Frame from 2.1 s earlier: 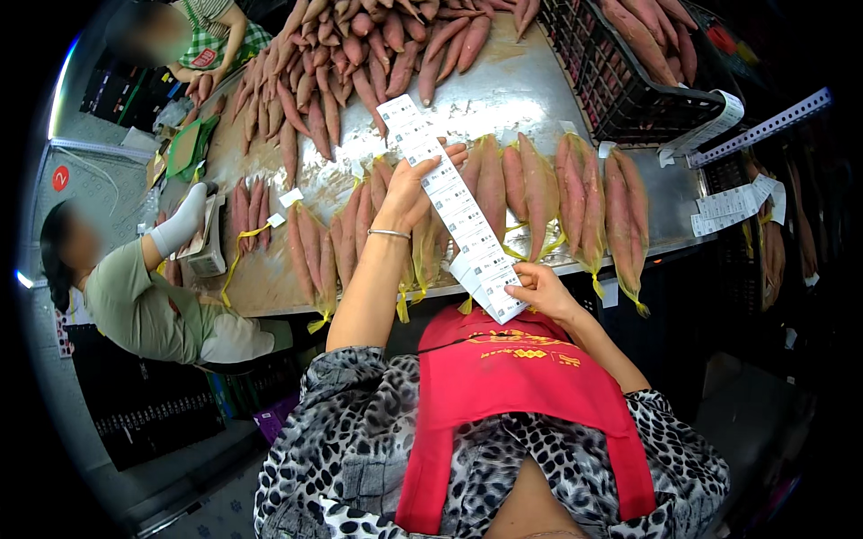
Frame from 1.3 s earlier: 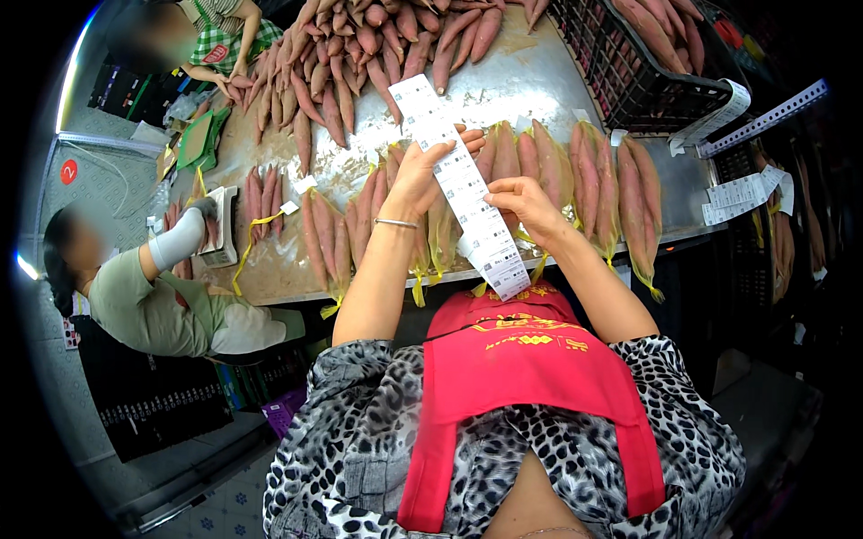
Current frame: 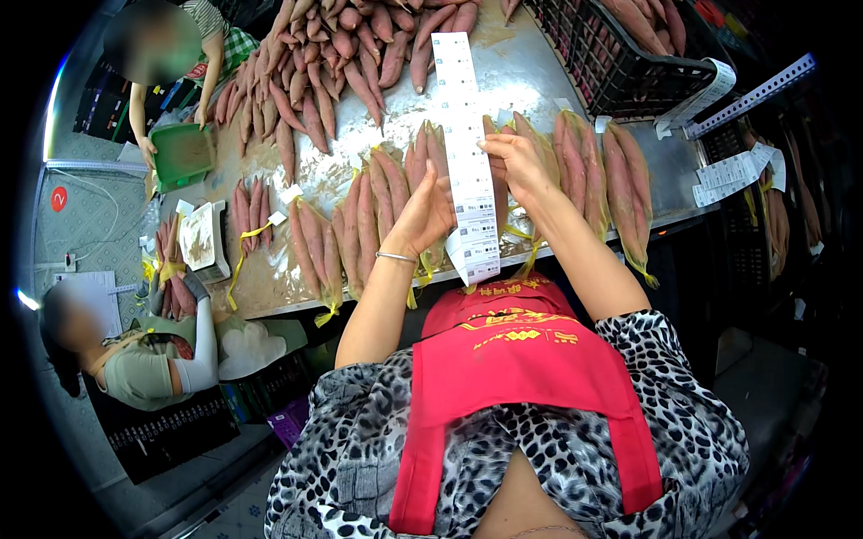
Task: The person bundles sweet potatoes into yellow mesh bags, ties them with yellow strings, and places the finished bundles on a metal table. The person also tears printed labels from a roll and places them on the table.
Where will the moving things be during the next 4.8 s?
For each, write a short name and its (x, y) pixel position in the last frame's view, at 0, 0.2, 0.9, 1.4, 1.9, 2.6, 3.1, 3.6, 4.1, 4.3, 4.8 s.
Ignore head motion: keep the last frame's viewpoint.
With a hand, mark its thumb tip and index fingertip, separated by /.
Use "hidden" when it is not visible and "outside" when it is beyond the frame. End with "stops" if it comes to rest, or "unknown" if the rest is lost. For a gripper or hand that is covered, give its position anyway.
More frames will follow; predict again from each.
long white strip of printed labels: (467, 159) (472, 158) (456, 186) (442, 169) (452, 167) (413, 220) (486, 199) (494, 169) (491, 123) (507, 104) (515, 108)
left hand: (432, 162)/(475, 174) (455, 177)/(476, 182) (443, 180)/(454, 180) (417, 137)/(431, 135) (410, 156)/(458, 172) (355, 317)/(357, 314) (507, 150)/(511, 151) (558, 171)/(550, 185) (557, 120)/(563, 122) (569, 133)/(574, 127) (577, 145)/(580, 139)
right hand: (481, 142)/(475, 142) (485, 134)/(480, 133) (490, 132)/(478, 150) (469, 177)/(461, 182) (473, 132)/(468, 133) (467, 103)/(454, 104) (501, 179)/(497, 173) (588, 131)/(588, 125) (623, 153)/(642, 140) (617, 187)/(628, 176) (609, 211)/(617, 192)

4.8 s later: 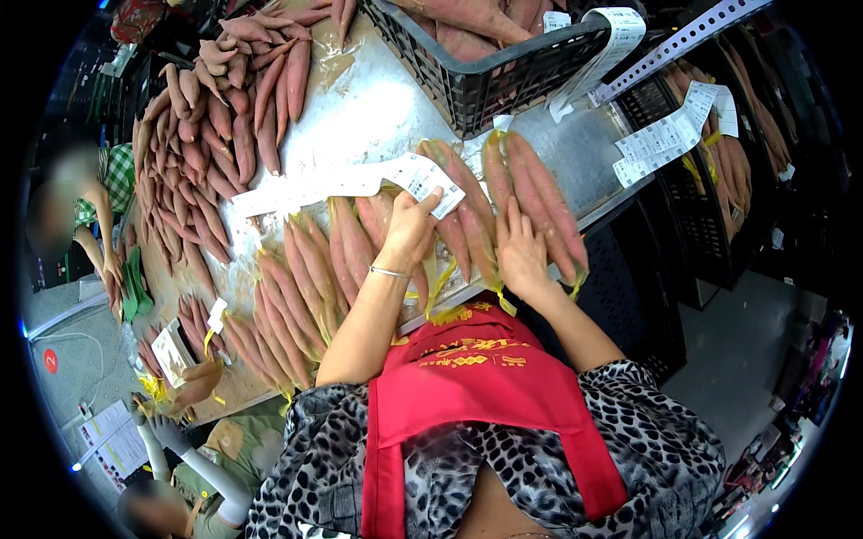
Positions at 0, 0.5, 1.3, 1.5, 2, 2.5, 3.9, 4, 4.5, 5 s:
long white strip of printed labels: (353, 181) (371, 176) (372, 179) (373, 178) (390, 151) (387, 148) (403, 164) (403, 164) (400, 164) (379, 171)
sweet potato bundle in yellow mesh: (537, 206) (539, 194) (539, 194) (539, 194) (539, 194) (536, 198) (544, 205) (544, 205) (542, 209) (522, 176)
small white printed label: hidden (461, 212) (466, 218) (469, 217) (547, 119) (534, 117) (529, 133) (530, 133) (527, 131) (498, 121)
left hand: (438, 190)/(442, 179) (454, 193)/(453, 181) (457, 187)/(457, 185) (461, 186)/(463, 183) (487, 138)/(485, 149) (491, 139)/(496, 136) (526, 154)/(523, 134) (525, 153)/(522, 133) (517, 147)/(517, 132) (440, 162)/(451, 150)
right hand: (505, 240)/(509, 216) (475, 198)/(475, 178) (481, 204)/(479, 194) (482, 202)/(485, 199) (559, 130)/(560, 126) (546, 121)/(545, 119) (543, 127)/(546, 125) (542, 130)/(546, 127) (538, 129)/(546, 94) (472, 180)/(465, 145)

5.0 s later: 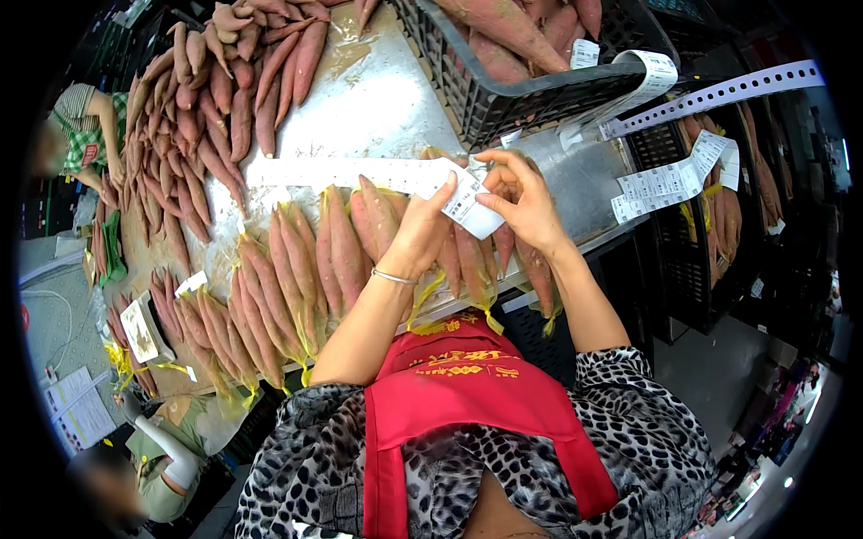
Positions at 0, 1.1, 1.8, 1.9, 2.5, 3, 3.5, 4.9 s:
long white strip of printed labels: (384, 174) (334, 128) (351, 115) (351, 114) (352, 116) (350, 115) (351, 117) (310, 173)
small white printed label: (461, 201) (414, 154) (428, 138) (429, 135) (429, 145) (427, 147) (425, 144) hidden
left hand: (450, 175)/(461, 163) (356, 126)/(365, 116) (428, 150)/(422, 146) (429, 153)/(424, 146) (427, 158)/(422, 151) (423, 147)/(421, 146) (418, 148)/(418, 143) (325, 162)/(329, 152)
right hand: (480, 198)/(478, 162) (429, 149)/(431, 144) (440, 131)/(438, 130) (439, 125)/(437, 122) (434, 129)/(434, 127) (427, 138)/(431, 131) (430, 127)/(430, 111) (343, 172)/(340, 156)

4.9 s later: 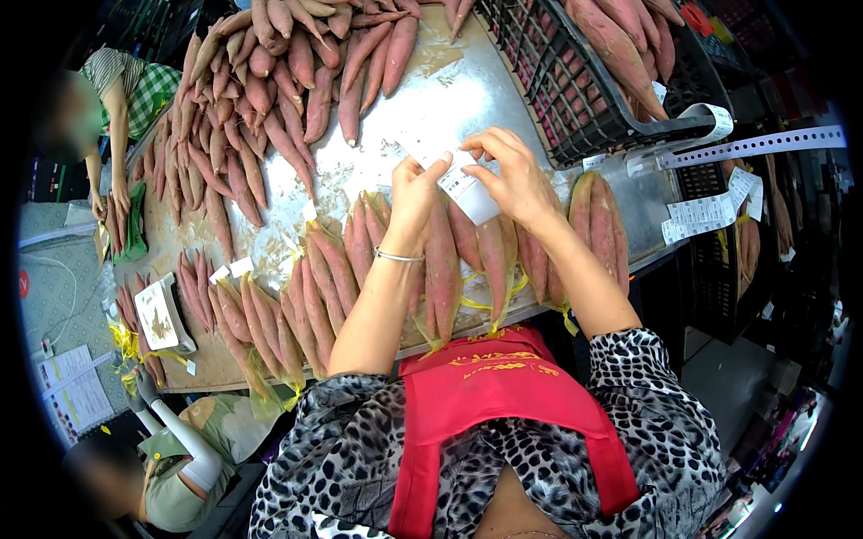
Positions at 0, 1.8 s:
long white strip of printed labels: (431, 164) (370, 151)
small white printed label: (458, 177) (497, 138)
left hand: (448, 157)/(449, 148) (394, 144)/(381, 140)
right hand: (471, 169)/(473, 153) (510, 142)/(511, 139)

